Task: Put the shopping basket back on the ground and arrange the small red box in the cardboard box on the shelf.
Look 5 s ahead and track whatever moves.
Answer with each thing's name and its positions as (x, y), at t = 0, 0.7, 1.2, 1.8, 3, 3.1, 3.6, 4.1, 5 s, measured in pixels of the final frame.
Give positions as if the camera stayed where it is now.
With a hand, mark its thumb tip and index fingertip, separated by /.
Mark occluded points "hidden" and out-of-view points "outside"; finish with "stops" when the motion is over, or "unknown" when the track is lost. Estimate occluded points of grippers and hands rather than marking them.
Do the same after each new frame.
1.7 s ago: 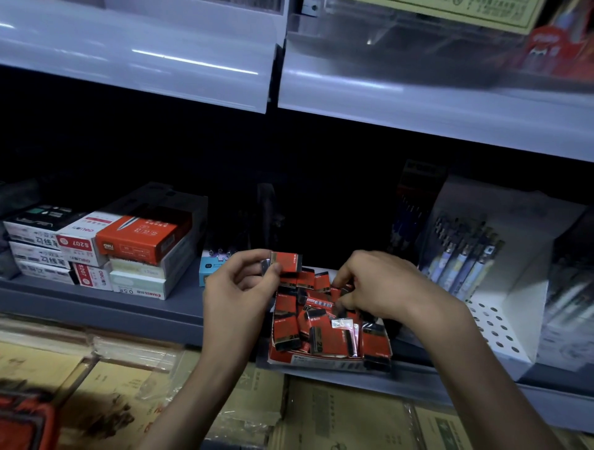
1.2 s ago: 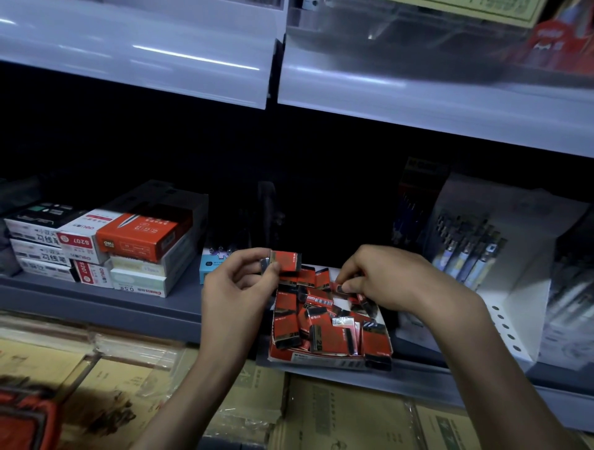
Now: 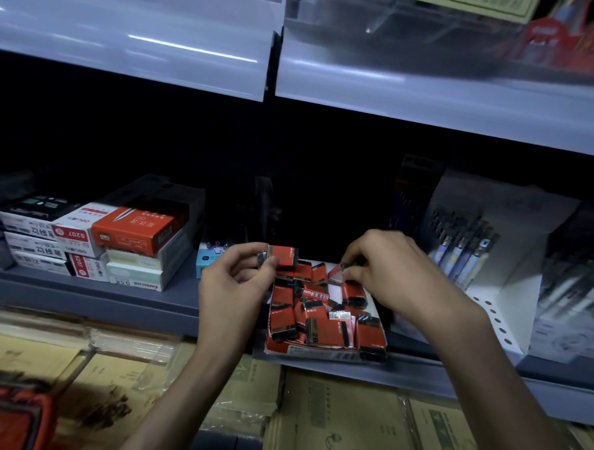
right hand: (339, 269)/(341, 261) (335, 268)/(326, 258) (323, 281)/(323, 258) (331, 259)/(318, 258) (319, 270)/(341, 281) (317, 267)/(340, 281) (351, 257)/(340, 256) (329, 299)/(332, 266) (339, 283)/(330, 255)

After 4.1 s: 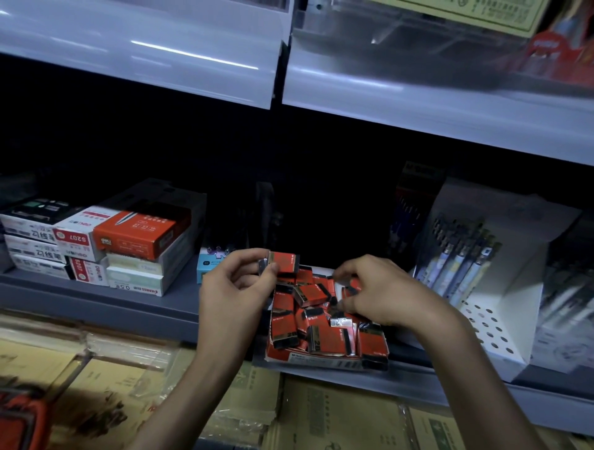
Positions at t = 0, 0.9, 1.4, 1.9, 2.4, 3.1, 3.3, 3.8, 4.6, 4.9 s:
small red eraser box: (354, 282) (358, 271) (361, 270) (353, 278) (335, 278) hidden hidden hidden hidden hidden
small red eraser box: hidden hidden hidden hidden hidden hidden hidden (337, 278) (354, 267) (337, 287)
right hand: (330, 305)/(332, 272) (340, 289)/(331, 261) (362, 279)/(338, 260) (350, 287)/(352, 272) (337, 282)/(333, 271) (331, 298)/(329, 276) (336, 294)/(330, 283) (334, 271)/(329, 266) (354, 261)/(358, 251) (338, 276)/(332, 267)

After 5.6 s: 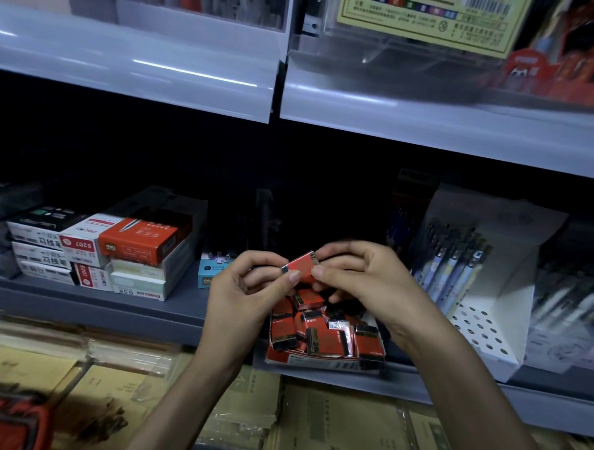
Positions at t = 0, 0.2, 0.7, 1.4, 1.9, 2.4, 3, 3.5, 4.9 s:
small red eraser box: (301, 265) (316, 263) (339, 286) (337, 286) (335, 287) (335, 287) (335, 287) (335, 287) hidden
small red eraser box: (307, 299) (307, 299) (307, 299) (306, 298) (357, 281) (356, 284) (293, 264) (288, 266) (282, 269)
left hand: (296, 278)/(288, 264) (287, 269)/(290, 257) (267, 265)/(283, 261) (266, 268)/(282, 262) (264, 270)/(279, 266) (267, 272)/(280, 265) (292, 269)/(291, 264) (289, 270)/(288, 266) (283, 271)/(281, 268)
right hand: (314, 269)/(314, 251) (330, 263)/(327, 247) (337, 283)/(349, 281) (309, 300)/(312, 287) (367, 272)/(368, 261) (362, 272)/(358, 252) (363, 282)/(347, 266) (358, 312)/(361, 283) (370, 279)/(349, 266)

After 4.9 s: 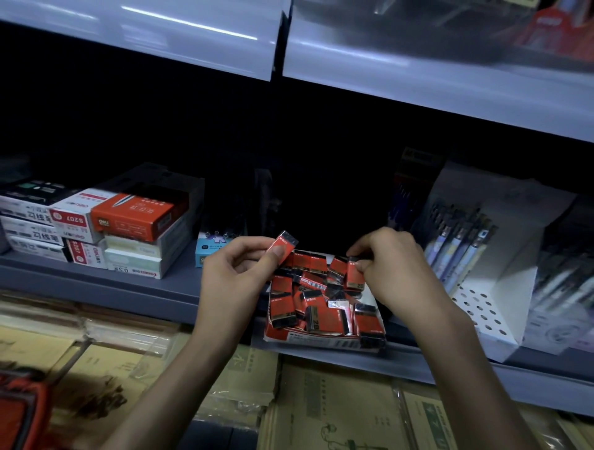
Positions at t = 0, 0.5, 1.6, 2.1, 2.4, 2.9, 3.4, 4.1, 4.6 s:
small red eraser box: (281, 248) (282, 248) (285, 251) (306, 255) (329, 255) (362, 265) (351, 266) (352, 268) hidden
left hand: (282, 250)/(281, 247) (283, 248)/(282, 247) (287, 251)/(283, 250) (295, 255)/(294, 249) (286, 239)/(297, 230) (271, 246)/(287, 241) (269, 246)/(285, 243) (268, 250)/(284, 249) (256, 248)/(274, 245)
right hand: (370, 260)/(350, 247) (357, 264)/(345, 258) (335, 284)/(333, 256) (326, 249)/(321, 225) (344, 251)/(338, 230) (373, 248)/(354, 234) (358, 254)/(347, 246) (346, 268)/(345, 253) (301, 333)/(288, 286)

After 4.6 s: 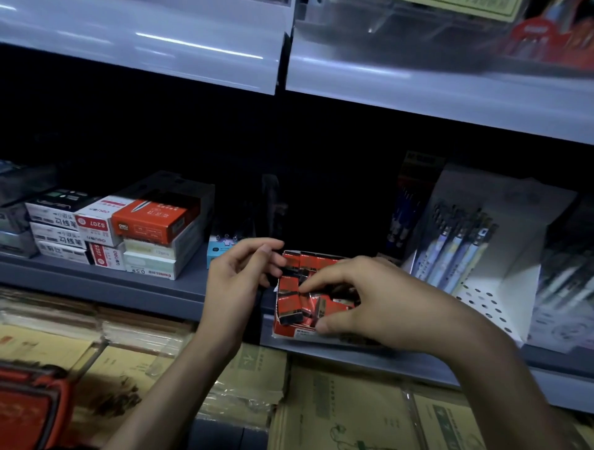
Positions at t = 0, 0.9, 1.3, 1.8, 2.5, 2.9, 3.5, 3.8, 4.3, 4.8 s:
bunch of small red eraser boxes: (331, 310) (339, 275) (345, 256) (293, 245) (251, 239) (240, 245) stops
small red eraser box: hidden hidden hidden hidden hidden hidden (312, 286) (336, 285) stops
small red eraser box: hidden (288, 284) (288, 284) (288, 284) (288, 284) (288, 284) (288, 284) (288, 284) (290, 288) (334, 243)
left hand: (264, 250)/(281, 246) (263, 251)/(280, 248) (270, 245)/(284, 239) (295, 249)/(295, 226) (256, 242)/(253, 228) (246, 247)/(241, 234) stops
right hand: (307, 328)/(294, 285) (333, 277)/(337, 256) (336, 231)/(349, 222) (284, 229)/(297, 221) (302, 259)/(283, 252) (334, 284)/(305, 301) (305, 298)/(311, 281) (340, 289)/(336, 275) (281, 292)/(285, 268) (340, 243)/(338, 236)

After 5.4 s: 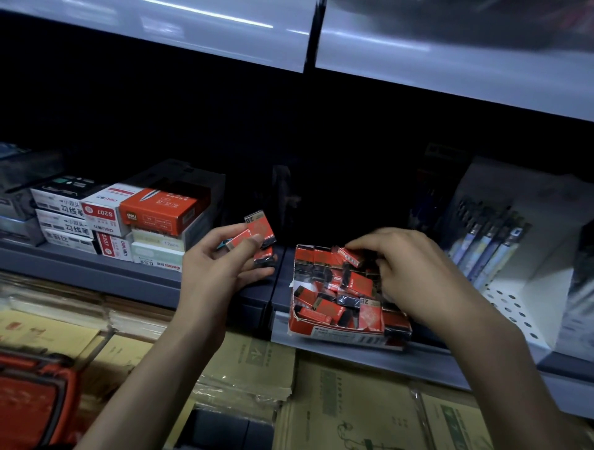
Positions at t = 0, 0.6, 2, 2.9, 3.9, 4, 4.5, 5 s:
small red eraser box: hidden hidden (304, 287) (351, 257) hidden hidden hidden hidden
right hand: (380, 258)/(345, 235) (300, 295)/(303, 285) (303, 286)/(287, 270) (352, 259)/(356, 240) (291, 284)/(300, 285) (298, 283)/(298, 284) (361, 255)/(347, 220) (335, 258)/(342, 239)

